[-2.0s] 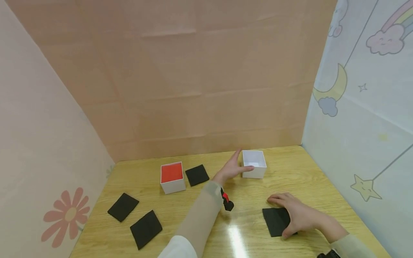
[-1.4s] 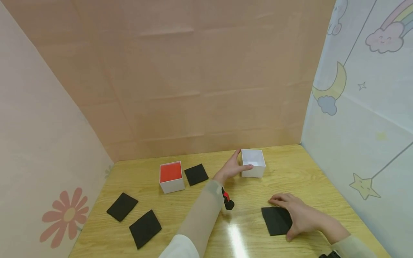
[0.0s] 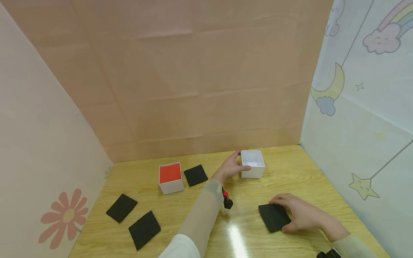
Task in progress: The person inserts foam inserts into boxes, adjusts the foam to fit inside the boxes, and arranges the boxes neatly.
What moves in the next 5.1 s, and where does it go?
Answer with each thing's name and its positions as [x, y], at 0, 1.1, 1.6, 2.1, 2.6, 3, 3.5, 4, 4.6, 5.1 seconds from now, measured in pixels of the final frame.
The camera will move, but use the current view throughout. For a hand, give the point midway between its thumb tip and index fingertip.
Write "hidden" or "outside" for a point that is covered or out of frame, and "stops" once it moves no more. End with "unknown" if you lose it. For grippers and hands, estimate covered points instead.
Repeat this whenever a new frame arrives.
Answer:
black foam square: [274, 217] [262, 166] [253, 156] [252, 154] [252, 155] [253, 154] [252, 155] stops
right hand: [279, 220] [269, 168] [259, 158] [257, 156] [258, 157] [258, 156] [258, 157] stops

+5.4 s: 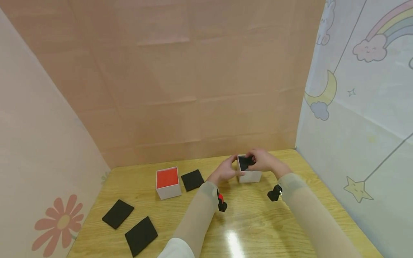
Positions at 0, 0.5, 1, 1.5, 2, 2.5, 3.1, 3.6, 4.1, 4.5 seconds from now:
left hand: [246, 165] [246, 165] [246, 164] [250, 166] [249, 166] [248, 165] [246, 164] [247, 165] [248, 165] [221, 173]
right hand: [252, 165] [249, 161] [258, 164] [261, 166] [255, 168] [254, 168] [249, 166] [250, 166] [263, 162] [265, 165]

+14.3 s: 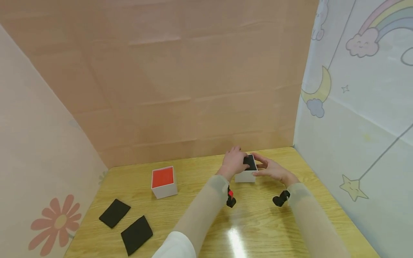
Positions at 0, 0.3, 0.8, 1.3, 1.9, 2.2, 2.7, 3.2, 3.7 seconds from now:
left hand: [253, 163] [253, 163] [256, 163] [255, 165] [252, 164] [248, 161] [232, 165] [206, 173] [165, 184]

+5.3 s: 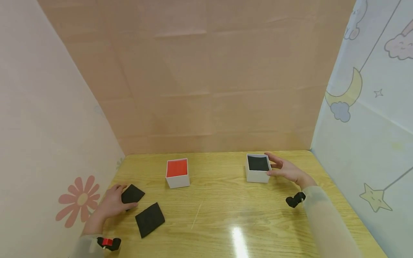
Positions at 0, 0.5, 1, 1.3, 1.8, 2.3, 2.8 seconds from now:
black foam square: [132, 195] [132, 195] [132, 194] [133, 194] [130, 188] [132, 179] [160, 164]
left hand: [132, 197] [129, 201] [129, 199] [129, 200] [128, 193] [132, 183] [161, 170]

